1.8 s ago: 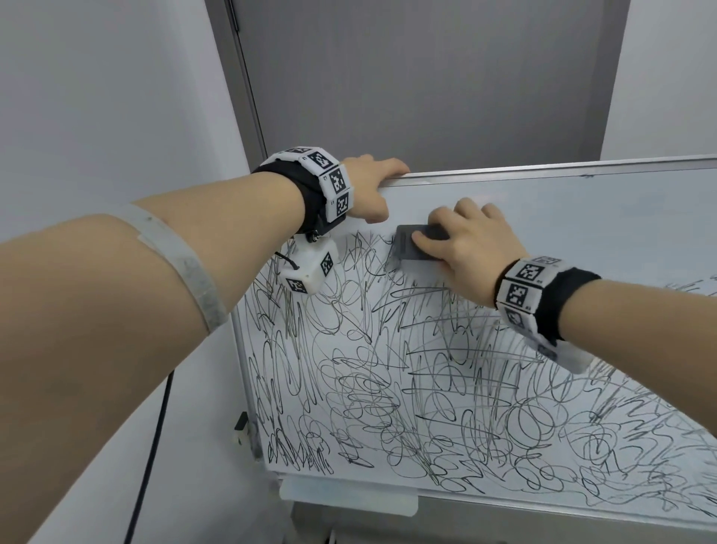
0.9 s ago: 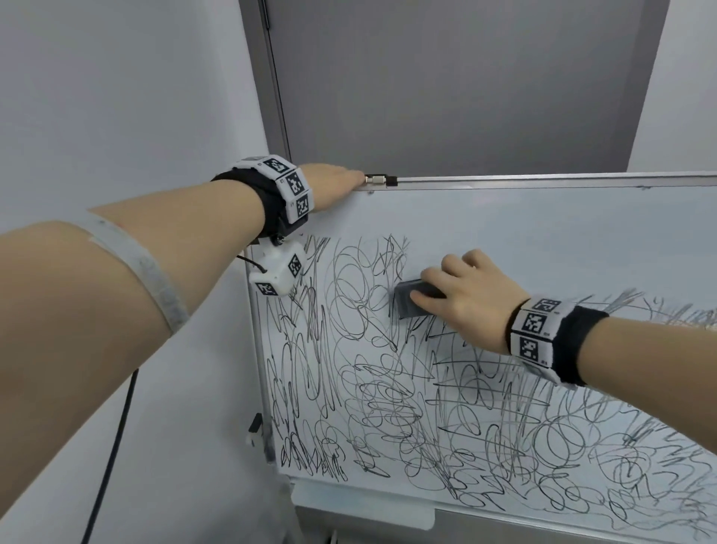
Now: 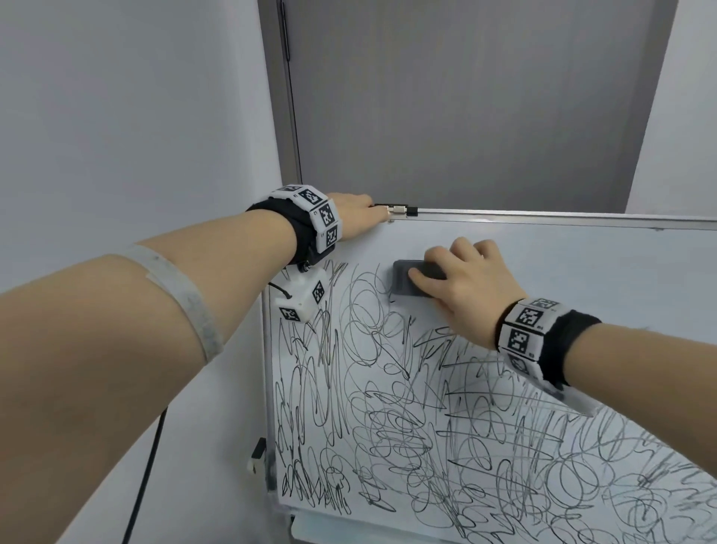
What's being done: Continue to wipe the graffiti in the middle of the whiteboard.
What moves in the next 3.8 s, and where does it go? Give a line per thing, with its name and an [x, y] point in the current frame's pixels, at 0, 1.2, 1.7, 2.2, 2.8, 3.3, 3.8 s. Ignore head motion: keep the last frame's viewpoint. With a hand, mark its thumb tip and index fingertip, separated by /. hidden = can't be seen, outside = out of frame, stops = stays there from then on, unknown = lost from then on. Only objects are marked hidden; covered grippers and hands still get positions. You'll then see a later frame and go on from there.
grey whiteboard eraser: [413, 277] [377, 271] [356, 300] [335, 293] [323, 263] [296, 294] [277, 278]
left hand: [385, 210]/[364, 219] [337, 213]/[336, 215] [336, 217]/[333, 226] [333, 217]/[331, 218] [304, 208]/[312, 216] [301, 208]/[315, 216] [300, 204]/[313, 212]
right hand: [449, 295]/[419, 273] [415, 284]/[387, 264] [391, 302]/[365, 291] [369, 296]/[347, 286] [351, 282]/[329, 260] [328, 299]/[303, 284] [313, 292]/[294, 277]

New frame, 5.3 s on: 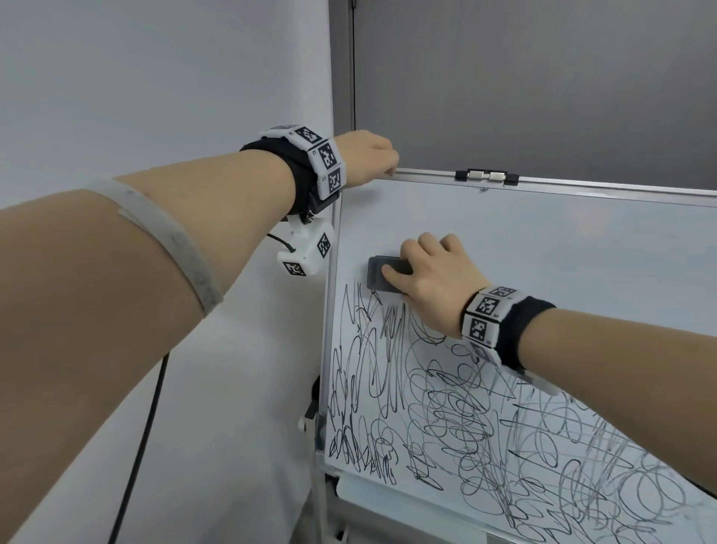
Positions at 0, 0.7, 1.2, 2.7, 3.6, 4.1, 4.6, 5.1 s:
grey whiteboard eraser: [388, 274] [357, 271] [348, 320] [421, 332] [449, 312] [461, 331] [500, 307] [535, 281]
left hand: [388, 160]/[386, 172] [380, 164]/[391, 170] [383, 171]/[394, 173] [477, 160]/[454, 180] [484, 163]/[457, 161] [485, 166]/[460, 164] [491, 161]/[465, 161] [494, 164]/[470, 162]
right hand: [423, 291]/[399, 267] [402, 288]/[379, 272] [381, 323]/[361, 306] [455, 334]/[427, 321] [495, 325]/[460, 305] [509, 335]/[468, 319] [535, 321]/[505, 296] [558, 299]/[535, 273]

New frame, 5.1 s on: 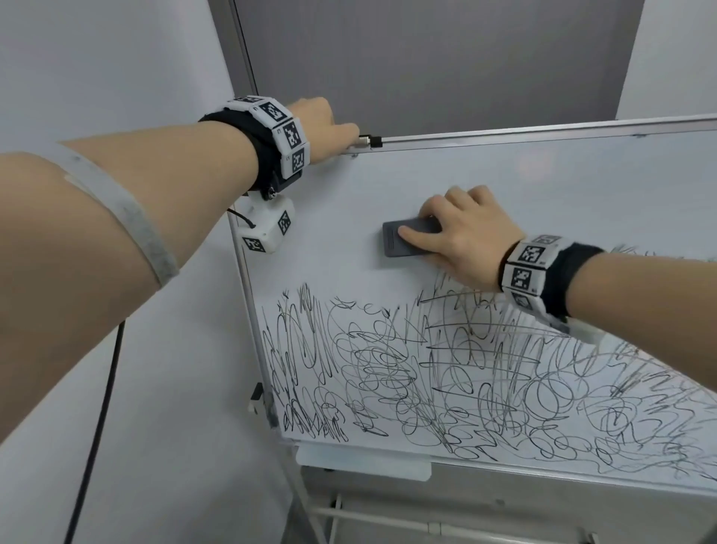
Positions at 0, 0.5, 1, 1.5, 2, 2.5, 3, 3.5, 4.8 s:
grey whiteboard eraser: [408, 237] [442, 250] [460, 257] [481, 236] [504, 254] [523, 290] [555, 291] [583, 269] [681, 254]
left hand: [349, 133]/[320, 135] [400, 123]/[354, 150] [482, 137]/[448, 153] [485, 144]/[454, 130] [503, 134]/[459, 130] [597, 124]/[544, 135] [594, 131]/[537, 140] [628, 125]/[552, 135] [715, 133]/[649, 134]
right hand: [430, 250]/[406, 229] [465, 267]/[442, 241] [489, 270]/[464, 250] [504, 254]/[482, 231] [521, 274]/[502, 251] [539, 308]/[525, 282] [580, 309]/[559, 286] [607, 289]/[591, 261] [706, 273]/[689, 249]

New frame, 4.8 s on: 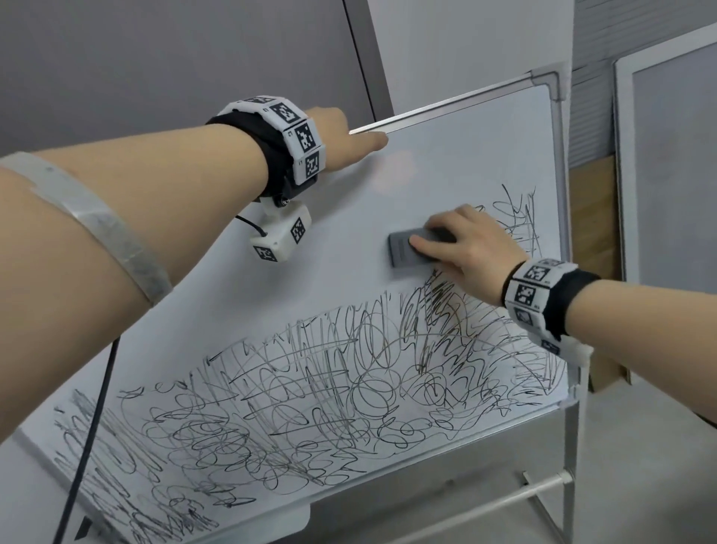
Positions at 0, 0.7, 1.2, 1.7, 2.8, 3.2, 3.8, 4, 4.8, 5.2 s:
grey whiteboard eraser: [414, 247] [442, 282] [456, 254] [470, 219] [495, 233] [503, 177] [519, 247] [518, 221] [470, 251] [478, 268]
left hand: [382, 142]/[332, 155] [402, 132]/[348, 151] [449, 121]/[398, 136] [455, 125]/[401, 135] [455, 123]/[401, 131] [461, 119]/[405, 128] [456, 121]/[402, 130] [461, 121]/[405, 129] stops
right hand: [437, 257]/[417, 241] [468, 288]/[444, 278] [485, 259]/[458, 245] [497, 225]/[471, 213] [522, 243]/[501, 227] [531, 194]/[519, 176] [554, 256]/[540, 241] [544, 240]/[540, 218] [506, 266]/[491, 255] [507, 279]/[497, 269]

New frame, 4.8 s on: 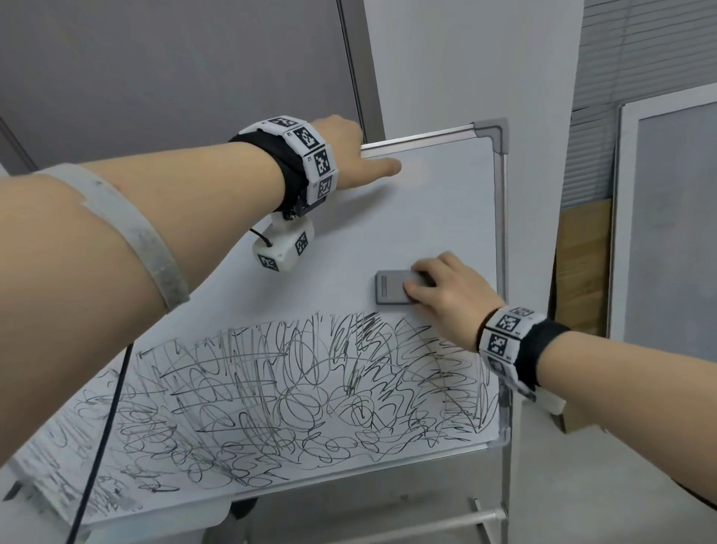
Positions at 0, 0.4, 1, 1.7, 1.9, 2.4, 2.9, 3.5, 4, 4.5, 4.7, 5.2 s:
grey whiteboard eraser: [400, 287] [405, 304] [313, 264] [69, 292] [23, 304] outside [5, 372] outside outside [10, 433] [19, 441] [7, 440]
left hand: [395, 168]/[342, 167] [393, 169]/[341, 167] [244, 137]/[211, 171] outside outside outside outside outside outside outside/[18, 398] outside/[19, 412] outside/[20, 417]
right hand: [432, 306]/[418, 294] [431, 319]/[422, 309] [331, 289]/[323, 259] [94, 310]/[79, 285] [49, 320]/[34, 298] [25, 371]/[13, 357] [37, 380]/[19, 369] [31, 407]/[21, 397] [18, 413]/[12, 405] [40, 435]/[34, 423] [49, 442]/[40, 431] [33, 440]/[30, 430]

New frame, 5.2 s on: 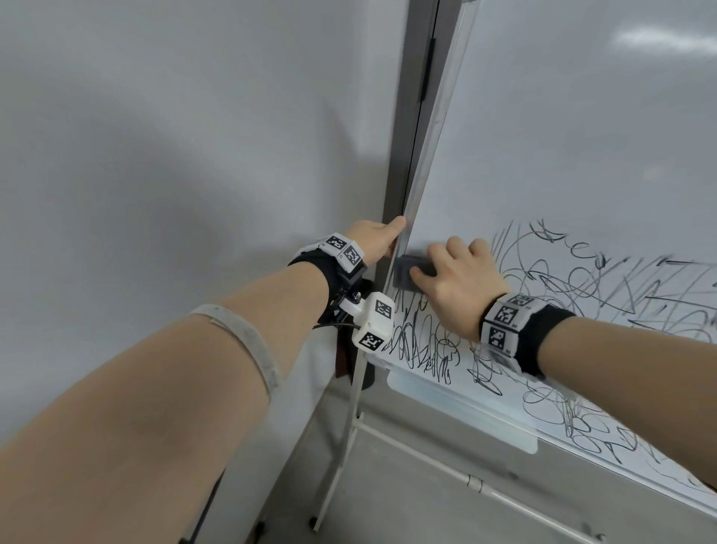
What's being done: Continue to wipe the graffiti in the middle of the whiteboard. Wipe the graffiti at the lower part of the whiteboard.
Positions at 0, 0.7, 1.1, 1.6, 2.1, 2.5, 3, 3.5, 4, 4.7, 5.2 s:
grey whiteboard eraser: [412, 273] [405, 303] [400, 308] [403, 309] [403, 325] [394, 343] [389, 356] [390, 354] [418, 356] [390, 358] [397, 365]
right hand: [446, 289]/[433, 273] [435, 321]/[428, 311] [431, 322]/[424, 314] [435, 325]/[424, 311] [438, 336]/[428, 328] [421, 354]/[411, 343] [413, 366]/[402, 356] [417, 367]/[402, 358] [445, 360]/[428, 355] [414, 360]/[409, 350] [415, 367]/[406, 359]

